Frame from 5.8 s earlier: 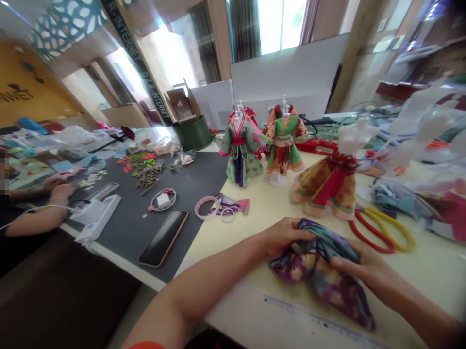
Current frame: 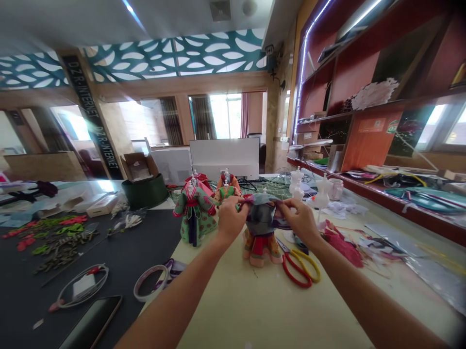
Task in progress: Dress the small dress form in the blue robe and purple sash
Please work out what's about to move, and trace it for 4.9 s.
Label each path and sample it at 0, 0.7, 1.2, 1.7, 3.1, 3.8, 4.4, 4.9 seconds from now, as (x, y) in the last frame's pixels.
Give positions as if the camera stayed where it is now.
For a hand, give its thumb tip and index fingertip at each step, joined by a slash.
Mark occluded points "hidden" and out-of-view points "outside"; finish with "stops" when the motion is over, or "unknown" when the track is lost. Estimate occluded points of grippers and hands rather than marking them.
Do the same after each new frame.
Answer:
blue doll robe with purple floral sleeves: (261, 212) (261, 213) (261, 212) (262, 216) (262, 220) stops
left hand: (244, 204)/(246, 203) (243, 190)/(244, 192) (245, 190)/(245, 192) (242, 194)/(244, 197) (250, 221)/(250, 228) (246, 223)/(248, 222) (245, 226)/(244, 224) (246, 237)/(243, 232)
right hand: (279, 203)/(280, 206) (275, 216)/(276, 206) (265, 230)/(259, 231) (258, 246)/(259, 248) unknown

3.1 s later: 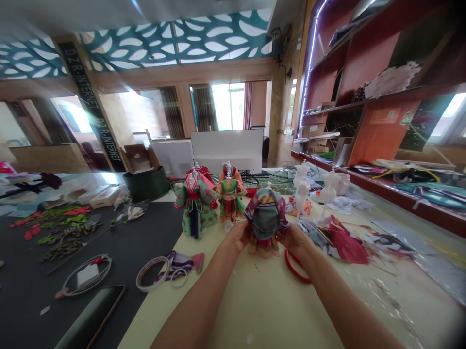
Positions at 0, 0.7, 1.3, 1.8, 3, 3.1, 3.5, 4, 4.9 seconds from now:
left hand: (253, 215)/(253, 222) (249, 217)/(251, 216) (248, 220)/(247, 218) (249, 232)/(245, 226) (248, 237)/(244, 231) (247, 237)/(244, 231) (245, 239)/(244, 232) (245, 240)/(245, 233) (251, 237)/(246, 231)

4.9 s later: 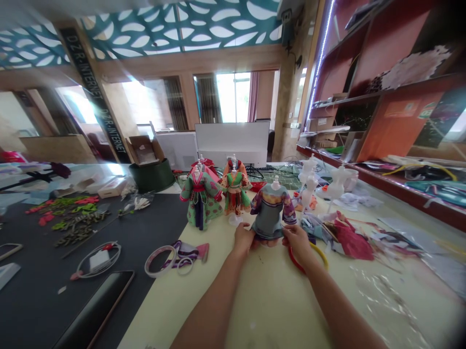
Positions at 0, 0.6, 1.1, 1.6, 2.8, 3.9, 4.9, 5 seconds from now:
left hand: (255, 230)/(250, 224) (256, 235)/(256, 230) (258, 235)/(256, 230) (255, 237)/(253, 228) (250, 236)/(256, 228) (248, 236)/(250, 236) stops
right hand: (281, 228)/(285, 228) (271, 240)/(276, 242) (292, 233)/(297, 235) (287, 238)/(287, 235) (285, 241)/(281, 232) (261, 230)/(275, 220) (272, 233)/(273, 231) (270, 232)/(273, 228)

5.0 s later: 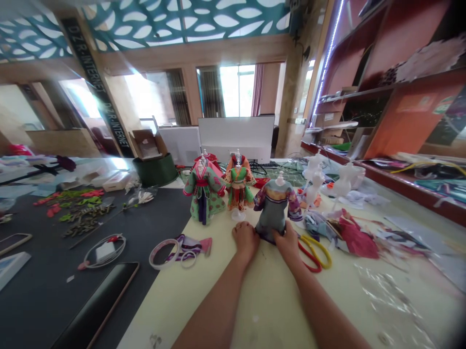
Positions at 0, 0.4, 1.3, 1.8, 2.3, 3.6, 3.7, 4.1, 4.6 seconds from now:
left hand: (253, 232)/(254, 232) (253, 230)/(253, 220) (256, 197)/(255, 203) (253, 193)/(248, 193) (245, 185)/(238, 181) (283, 187)/(287, 180) (282, 187)/(287, 180) (282, 188)/(288, 182) (282, 191)/(287, 183)
right hand: (274, 228)/(277, 224) (271, 224)/(277, 218) (305, 213)/(299, 216) (308, 211)/(308, 213) unknown

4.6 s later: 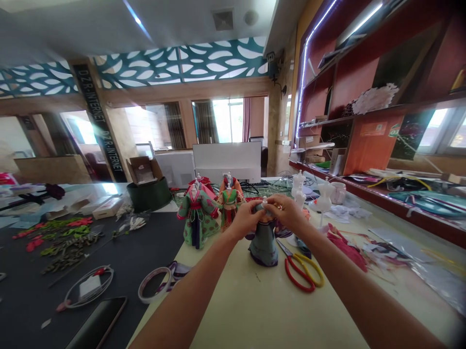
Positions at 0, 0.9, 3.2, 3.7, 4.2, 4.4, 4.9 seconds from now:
blue doll robe with purple floral sleeves: (264, 235) (263, 234) (256, 242) (256, 236) stops
left hand: (266, 211)/(270, 203) (265, 207)/(264, 201) (240, 264)/(238, 268) stops
right hand: (265, 204)/(263, 206) (270, 207)/(266, 201) (256, 222)/(260, 213) (250, 269)/(242, 258) (244, 266)/(243, 262) stops

